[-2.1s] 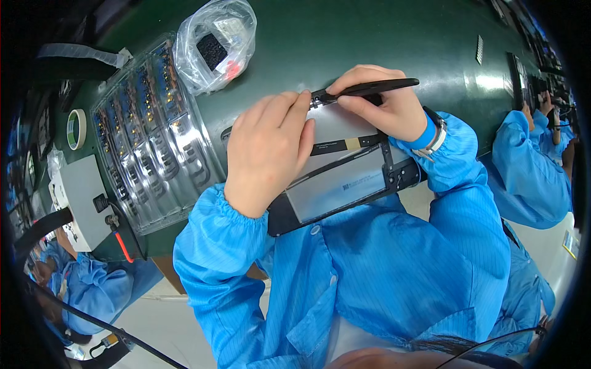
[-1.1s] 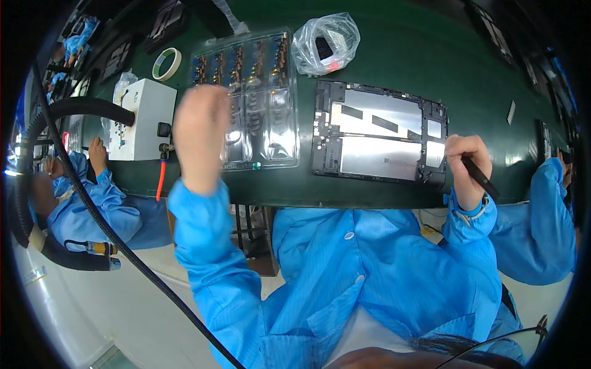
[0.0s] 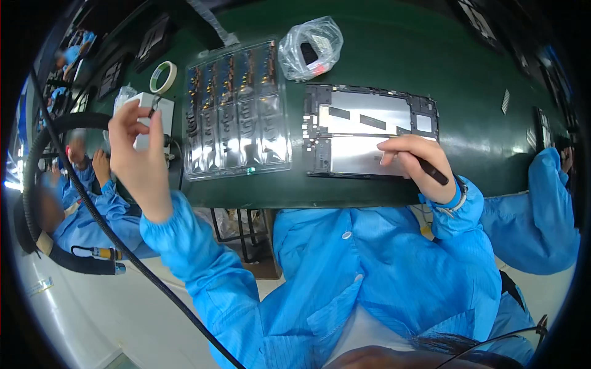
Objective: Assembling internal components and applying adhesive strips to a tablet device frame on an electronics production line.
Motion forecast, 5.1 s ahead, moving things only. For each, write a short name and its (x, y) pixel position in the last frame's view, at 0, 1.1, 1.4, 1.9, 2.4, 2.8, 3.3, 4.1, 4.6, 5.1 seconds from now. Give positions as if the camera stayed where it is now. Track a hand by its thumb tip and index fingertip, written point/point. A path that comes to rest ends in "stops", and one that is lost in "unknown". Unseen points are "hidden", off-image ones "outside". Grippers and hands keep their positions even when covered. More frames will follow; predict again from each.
black tweezers: (427, 167) (392, 191) (373, 214) (351, 217) (355, 207) (385, 185) (383, 208) (424, 193) (448, 123) (381, 132)
tablet frame with screen: (371, 132) (371, 132) (371, 132) (371, 132) (371, 132) (371, 132) (371, 132) (371, 132) (373, 146) (363, 150)
thin black flex cable: (154, 105) (384, 129) (339, 185) (312, 199) (317, 180) (331, 167) (333, 175) (368, 173) (407, 101) (367, 101)
thin adhesive backing strip: hidden (380, 139) (278, 167) hidden hidden hidden hidden hidden hidden hidden
left hand: (162, 112)/(150, 104) (357, 161)/(370, 147) (254, 185)/(263, 172) (211, 239)/(207, 238) (289, 168)/(279, 151) (322, 168)/(317, 156) (295, 168)/(291, 160) (241, 177)/(248, 162) (360, 120)/(354, 94) (362, 121)/(362, 81)
right hand: (401, 153)/(385, 145) (373, 169)/(372, 153) (354, 200)/(347, 184) (325, 215)/(313, 200) (324, 215)/(318, 200) (337, 183)/(337, 165) (342, 181)/(341, 169) (380, 177)/(380, 169) (422, 112)/(421, 102) (381, 116)/(376, 106)

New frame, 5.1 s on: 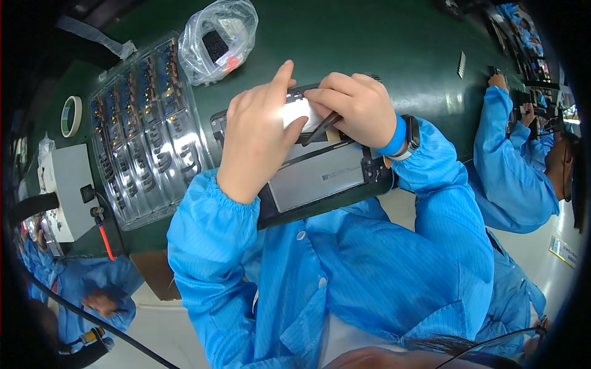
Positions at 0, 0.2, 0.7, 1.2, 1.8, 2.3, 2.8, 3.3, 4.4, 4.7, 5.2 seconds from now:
black tweezers: (323, 127) (326, 127) (414, 106) (407, 99) (387, 102) (379, 104) (378, 100) (349, 135) (335, 109) (343, 101) (335, 111)
thin black flex cable: (301, 93) (301, 94) (345, 83) (356, 85) (347, 83) (348, 83) (348, 83) (313, 101) (315, 99) (317, 101) hidden
left hand: (297, 119)/(292, 71) (294, 117)/(292, 62) (303, 130)/(326, 85) (294, 133)/(311, 94) (294, 132)/(303, 107) (311, 133)/(310, 125) (316, 133)/(322, 115) (294, 163)/(302, 130) (308, 184)/(321, 157) (293, 126)/(302, 100) (302, 137)/(304, 108)
right hand: (321, 107)/(314, 97) (321, 108)/(314, 97) (391, 88)/(382, 74) (384, 93)/(384, 82) (377, 93)/(374, 78) (382, 99)/(374, 81) (379, 97)/(374, 79) (354, 115)/(332, 102) (338, 97)/(306, 84) (342, 89)/(308, 80) (332, 95)/(306, 90)

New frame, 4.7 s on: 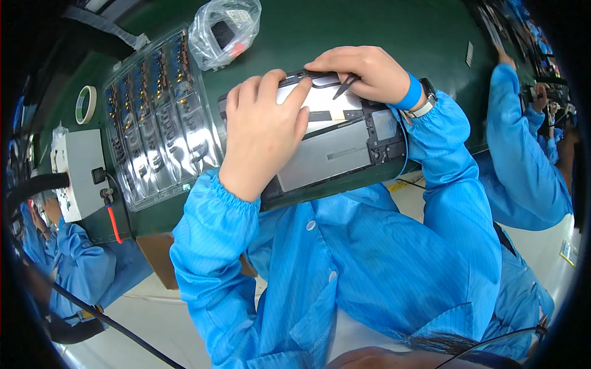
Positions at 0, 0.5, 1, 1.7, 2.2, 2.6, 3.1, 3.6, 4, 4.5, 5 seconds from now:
black tweezers: (346, 85) (339, 95) (333, 96) (319, 100) hidden hidden hidden (333, 87) (350, 129) (392, 98) (358, 66)
tablet frame with screen: (314, 131) (314, 131) (314, 131) (306, 138) (429, 103) (369, 120) (446, 120) (313, 135) (308, 137) (363, 43) outside
black rectangular mat: hidden hidden hidden (273, 176) (273, 176) (273, 176) (273, 176) (273, 176) (273, 176) (294, 42) hidden
left hand: (297, 108)/(305, 82) (307, 119)/(307, 90) (327, 124)/(327, 91) (310, 198)/(327, 179) (397, 194)/(392, 127) (395, 190)/(442, 172) (404, 169)/(451, 129) (371, 157)/(372, 147) (266, 227)/(255, 208) (331, 169)/(339, 128) (281, 205)/(285, 183)
right hand: (346, 73)/(312, 65) (336, 79)/(310, 74) (333, 84)/(310, 74) (330, 91)/(307, 80) (372, 79)/(348, 39) (445, 65)/(441, 19) (428, 47)/(424, 2) (345, 86)/(316, 72) (357, 115)/(329, 93) (395, 86)/(388, 64) outside

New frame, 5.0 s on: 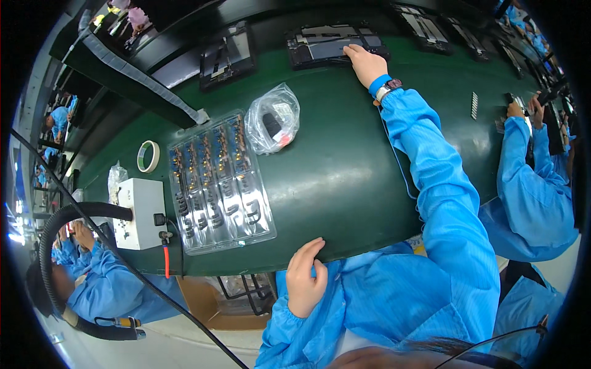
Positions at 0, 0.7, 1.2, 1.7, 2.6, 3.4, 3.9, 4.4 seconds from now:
black tweezers: (375, 146) (316, 114) (299, 120) (302, 114) (308, 136) (304, 130) (201, 266) (169, 317)
tablet frame with screen: (334, 44) (354, 54) stops
small black foam pad: hidden hidden hidden (275, 126) (267, 152) (264, 155) hidden hidden
left hand: (316, 260)/(320, 243) (297, 169)/(286, 142) (302, 171)/(292, 142) (298, 168)/(291, 142) (268, 156)/(263, 151) (246, 162)/(221, 143) (173, 317)/(163, 306) (177, 327)/(167, 318)
right hand: (355, 62)/(345, 49) (292, 120)/(289, 112) (287, 131)/(280, 122) (287, 126)/(281, 120) (296, 148)/(283, 134) (291, 144)/(275, 135) (170, 295)/(172, 296) (163, 322)/(165, 324)

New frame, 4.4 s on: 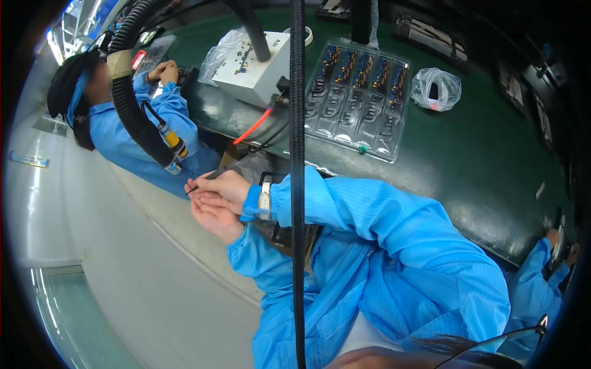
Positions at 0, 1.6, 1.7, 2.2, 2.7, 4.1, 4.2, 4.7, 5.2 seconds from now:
black tweezers: (209, 179) (516, 173) (517, 175) (515, 190) (525, 181) (482, 168) (486, 165) (491, 166) (480, 230)
tablet frame with screen: (430, 40) (493, 76) (496, 75) (497, 81) (436, 186) (449, 178) stops
small black foam pad: hidden (506, 152) (507, 152) (502, 165) (510, 164) (464, 148) hidden hidden hidden
left hand: (193, 201)/(191, 186) (485, 80)/(484, 85) (488, 71)/(485, 76) (490, 66)/(488, 71) (425, 124)/(414, 127) (451, 150)/(460, 144) (451, 150)/(460, 143) (450, 147)/(457, 138) (392, 206)/(387, 178)
right hand: (198, 180)/(195, 184) (515, 164)/(514, 157) (515, 167)/(513, 160) (506, 182)/(510, 174) (520, 179)/(519, 168) (471, 162)/(469, 150) (472, 161)/(471, 149) (475, 161)/(474, 149) (469, 238)/(492, 196)

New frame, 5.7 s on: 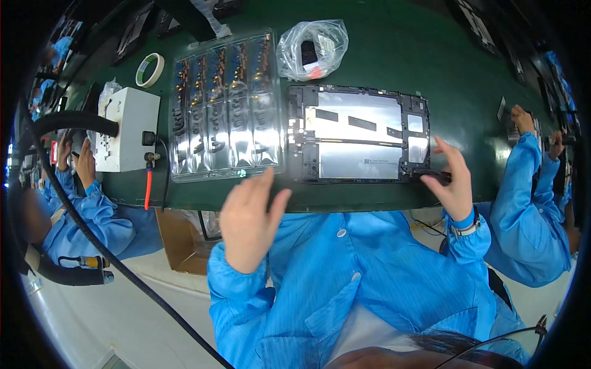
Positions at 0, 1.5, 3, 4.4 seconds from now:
black tweezers: (434, 175) (399, 170) (382, 213) (466, 176)
thin black flex cable: hidden (362, 148) (346, 184) (418, 140)
left hand: (279, 189)/(266, 169) (359, 191)/(364, 175) (309, 172)/(305, 156) (228, 172)/(230, 169)
right hand: (424, 181)/(437, 138) (357, 171)/(344, 160) (350, 206)/(332, 192) (420, 148)/(420, 137)

